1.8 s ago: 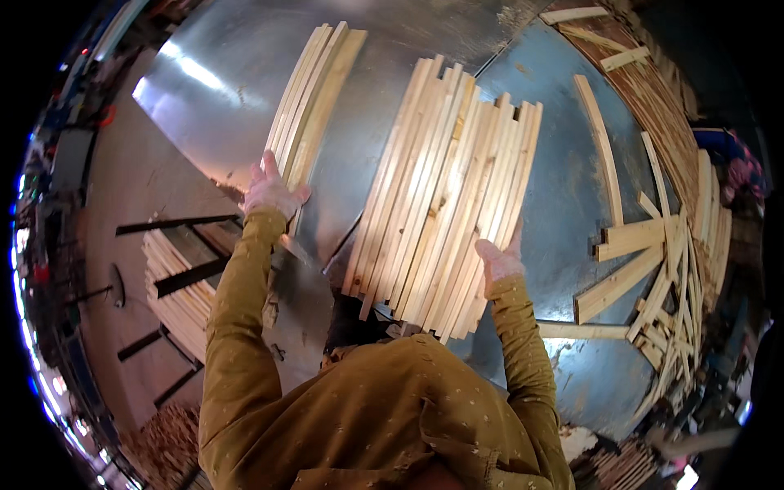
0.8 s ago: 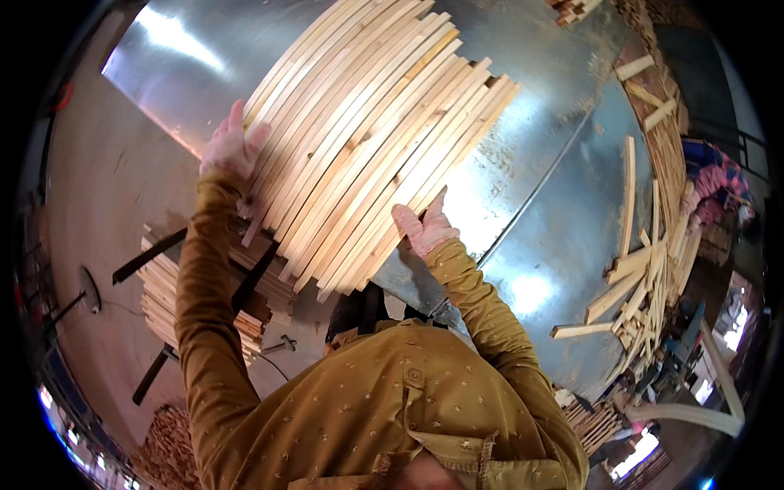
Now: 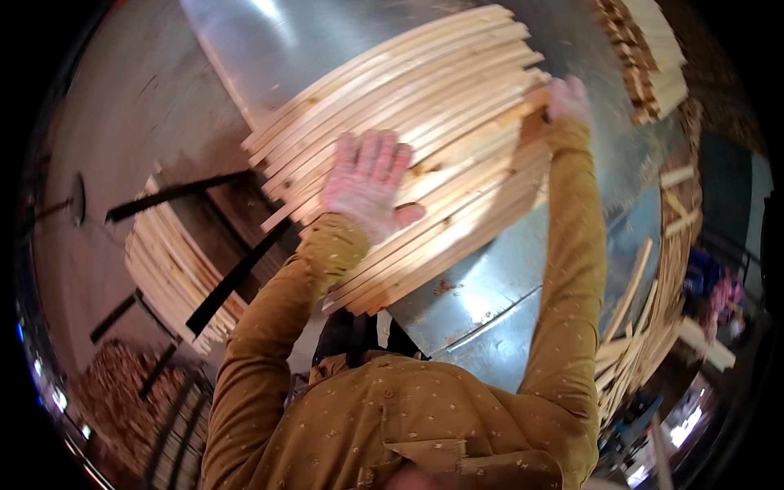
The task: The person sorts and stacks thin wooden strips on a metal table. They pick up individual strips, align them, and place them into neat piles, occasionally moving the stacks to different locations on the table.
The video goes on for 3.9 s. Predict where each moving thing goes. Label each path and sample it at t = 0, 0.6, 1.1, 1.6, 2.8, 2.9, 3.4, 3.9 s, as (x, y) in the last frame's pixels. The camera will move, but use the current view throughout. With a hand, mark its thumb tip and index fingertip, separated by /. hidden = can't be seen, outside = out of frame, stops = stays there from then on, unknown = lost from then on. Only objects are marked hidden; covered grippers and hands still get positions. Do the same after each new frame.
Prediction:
wide stack of pale wooden strips: (410, 159) (414, 169) (405, 131) stops
yellowish wooden strip: hidden (225, 276) (149, 351) (158, 296) hidden hidden hidden hidden
pale wooden strip: hidden hidden hidden hidden (613, 279) (606, 281) (571, 319) (579, 322)
left hand: (421, 204)/(398, 143) (201, 288)/(180, 254) (178, 372)/(174, 366) (183, 314)/(184, 317) (585, 292)/(592, 258) (577, 302)/(580, 269) (529, 337)/(518, 324) (545, 350)/(542, 331)
right hand: (553, 77)/(566, 74) (478, 213)/(490, 197) (461, 230)/(460, 222) (456, 255)/(459, 248) (554, 328)/(571, 320) (557, 346)/(569, 338) (576, 315)/(589, 304) (587, 352)/(583, 334)

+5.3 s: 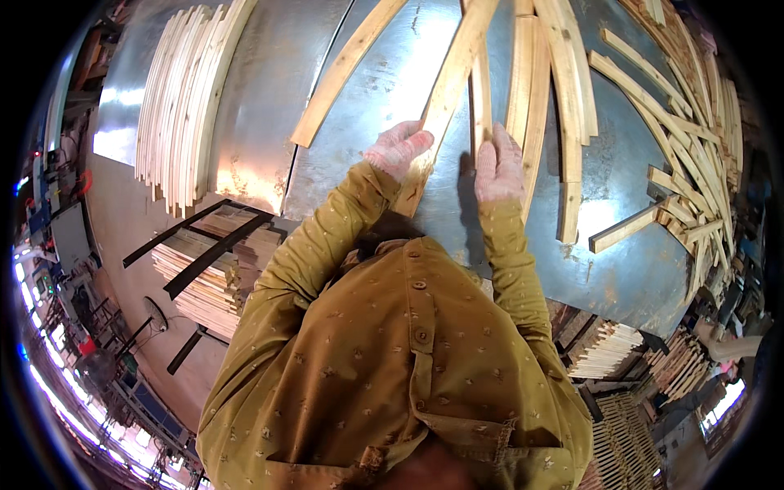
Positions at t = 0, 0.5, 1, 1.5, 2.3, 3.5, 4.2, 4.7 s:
pale wooden strip: (343, 67) (319, 59) (303, 46) (322, 81) (321, 72) (245, 91) (245, 118) (244, 94)
reddish knotty wooden strip: hidden hidden hidden hidden (453, 77) (385, 67) (340, 84) (257, 92)
pale wooden strip: (581, 67) (581, 67) (581, 67) (439, 2) outside outside outside outside
tan wooden strip: hidden hidden (379, 61) (379, 61) (379, 61) (416, 75) (423, 70) (400, 107)
tan wooden strip: hidden hidden (414, 73) (414, 73) (414, 73) (424, 72) (435, 67) (418, 92)
tan wooden strip: hidden hidden hidden hidden hidden (490, 102) (490, 102) (456, 54)
left hand: (429, 134)/(429, 128) (357, 112)/(317, 88) (313, 126)/(289, 113) (325, 116)/(346, 110) (333, 128)/(340, 117) (258, 138)/(232, 132) (346, 131)/(340, 125) (266, 162)/(239, 149)
right hand: (482, 149)/(498, 129) (453, 175)/(485, 144) outside (468, 87)/(497, 64) (468, 187)/(497, 143) (436, 153)/(407, 143) (450, 180)/(460, 153) (463, 73)/(495, 44)

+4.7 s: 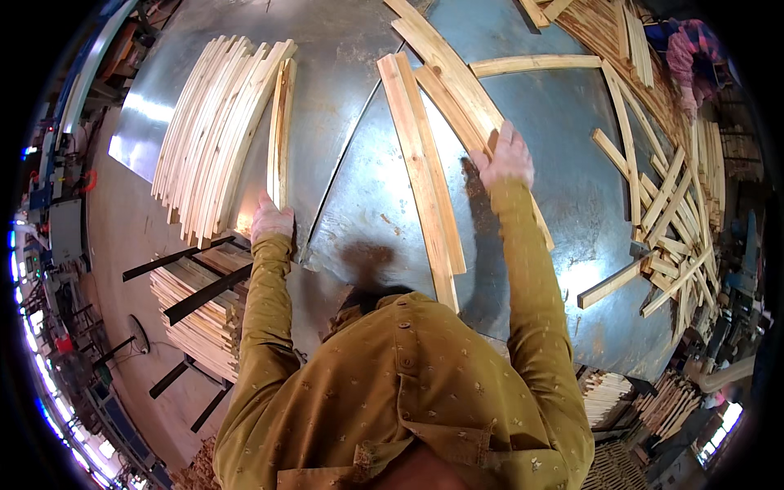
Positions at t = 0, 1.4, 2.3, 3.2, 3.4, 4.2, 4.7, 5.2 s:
pale wooden strip: (276, 141) (271, 155) (271, 155) (271, 155) (271, 155) (276, 121) (296, 129) (276, 191)
reddish knotty wooden strip: (285, 141) (279, 155) (279, 155) (279, 155) (279, 155) (285, 121) (302, 129) (278, 188)
pale wooden strip: (456, 71) (468, 75) (488, 63) (361, 142) (366, 143) (302, 127) (296, 133) (271, 210)
pale wooden strip: (537, 62) (537, 62) (537, 62) (543, 66) (541, 85) (497, 186) (420, 180) (389, 228)
tan wooden strip: (419, 178) (393, 150) (380, 160) (380, 160) (380, 160) (380, 160) (380, 160) hidden
tan wooden strip: (436, 165) (405, 150) (391, 160) (391, 160) (391, 160) (391, 160) (391, 160) hidden
tan wooden strip: (472, 132) (437, 166) (407, 162) (407, 162) (407, 162) (407, 162) (407, 162) hidden
left hand: (288, 211)/(263, 194) (407, 195)/(372, 167) (411, 202)/(373, 158) (365, 175)/(363, 171) (363, 181)/(368, 174) (307, 187)/(282, 179) (305, 192)/(269, 172) (296, 234)/(265, 235)
right hand: (476, 150)/(505, 125) (423, 239)/(433, 220) (509, 159)/(527, 136) (499, 67)/(492, 55) (494, 106)/(484, 92) (481, 208)/(491, 194) (429, 206)/(441, 185) (350, 341)/(345, 274)

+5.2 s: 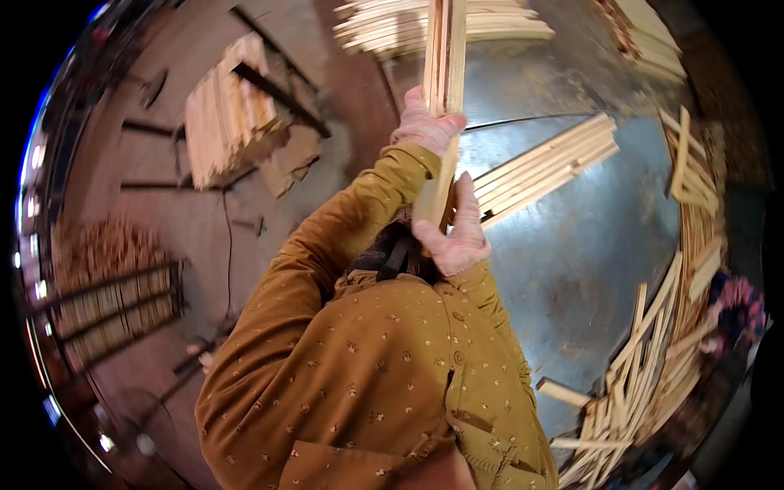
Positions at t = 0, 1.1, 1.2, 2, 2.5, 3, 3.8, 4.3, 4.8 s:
pale wooden strip: (437, 86) (235, 208) (234, 228) (269, 416) (289, 388) hidden hidden hidden hidden
reddish knotty wooden strip: (446, 86) (233, 206) (232, 226) (267, 414) (286, 386) hidden hidden hidden hidden
pale wooden strip: (457, 86) (208, 229) (208, 249) (253, 422) (279, 403) (210, 418) (249, 426) hidden hidden
left hand: (464, 117)/(427, 94) (245, 259)/(244, 252) (247, 261)/(243, 256) (282, 416)/(283, 428) (292, 400)/(295, 404) (221, 424)/(222, 401) (264, 420)/(267, 423) (259, 372)/(266, 367) (336, 340)/(325, 328)
right hand: (417, 227)/(469, 178) (276, 297)/(262, 259) (261, 310)/(250, 268) (300, 347)/(284, 333) (301, 364)/(295, 347) (301, 347)/(294, 330) (335, 279)/(334, 260) (343, 361)/(332, 353) (458, 354)/(470, 339)

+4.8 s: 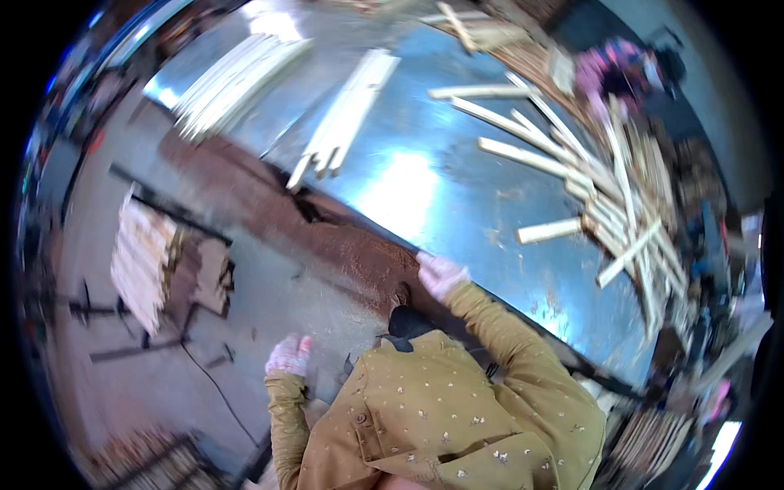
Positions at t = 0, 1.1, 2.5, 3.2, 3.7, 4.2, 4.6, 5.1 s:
pale knotty wooden strip: hidden (465, 78) (418, 122) (393, 126) (302, 142) (280, 105) (275, 110) (275, 110)
bunch of reddish wooden strips: hidden (483, 91) (473, 62) (453, 94) (547, 92) (436, 148) (419, 139) (415, 136)
left hand: (307, 333)/(298, 338) (453, 113)/(433, 97) (400, 151)/(384, 159) (387, 166)/(377, 159) (305, 145)/(296, 145) (269, 135)/(266, 131) (394, 159)/(383, 163) (411, 153)/(389, 155)
right hand: (422, 272)/(421, 254) (485, 92)/(504, 83) (500, 90)/(512, 71) (480, 105)/(480, 86) (544, 58)/(542, 58) (439, 142)/(432, 148) (419, 146)/(409, 155) (412, 148)/(417, 165)

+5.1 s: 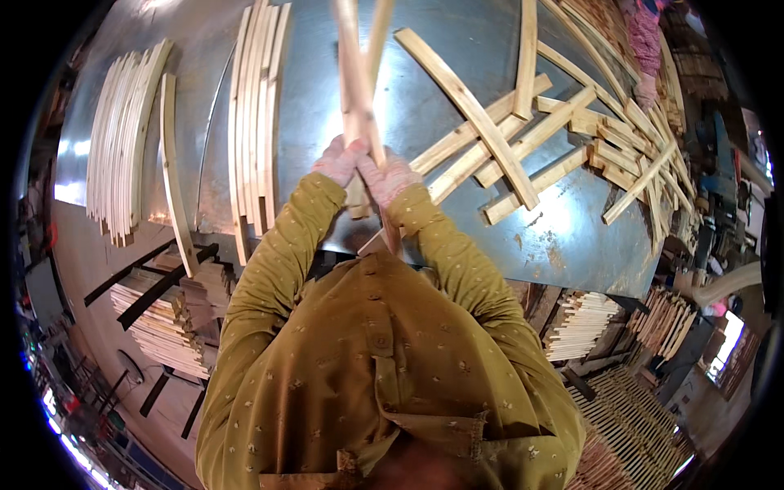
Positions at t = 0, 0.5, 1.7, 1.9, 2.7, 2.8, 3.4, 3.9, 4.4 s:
bunch of reddish wooden strips: (361, 110) (336, 114) (294, 111) stops
long pale wooden strip: (466, 165) (466, 165) (466, 165) (474, 186) (448, 107) (435, 136) (344, 115) (276, 144) (226, 144)
reddish wooden strip: (472, 129) (472, 129) (472, 129) (484, 144) (425, 77) (412, 95) (462, 118) (320, 92) (320, 92)
tan wooden strip: (527, 55) (527, 55) (527, 55) (527, 55) (527, 55) (527, 55) (527, 55) (527, 55) (459, 54)
left hand: (363, 145)/(335, 141) (353, 175)/(326, 165) (364, 198)/(351, 166) (370, 212)/(355, 184) (442, 193)/(423, 163) (411, 180)/(409, 173) (318, 120)/(372, 111) (279, 193)/(304, 169) (243, 198)/(248, 173)
right hand: (362, 153)/(376, 153) (421, 119)/(443, 94) (428, 176)/(413, 138) (458, 213)/(431, 167) (430, 85)/(420, 89) (429, 109)/(419, 108) (483, 65)/(459, 75) (356, 62)/(381, 40) (450, 101)/(439, 89)

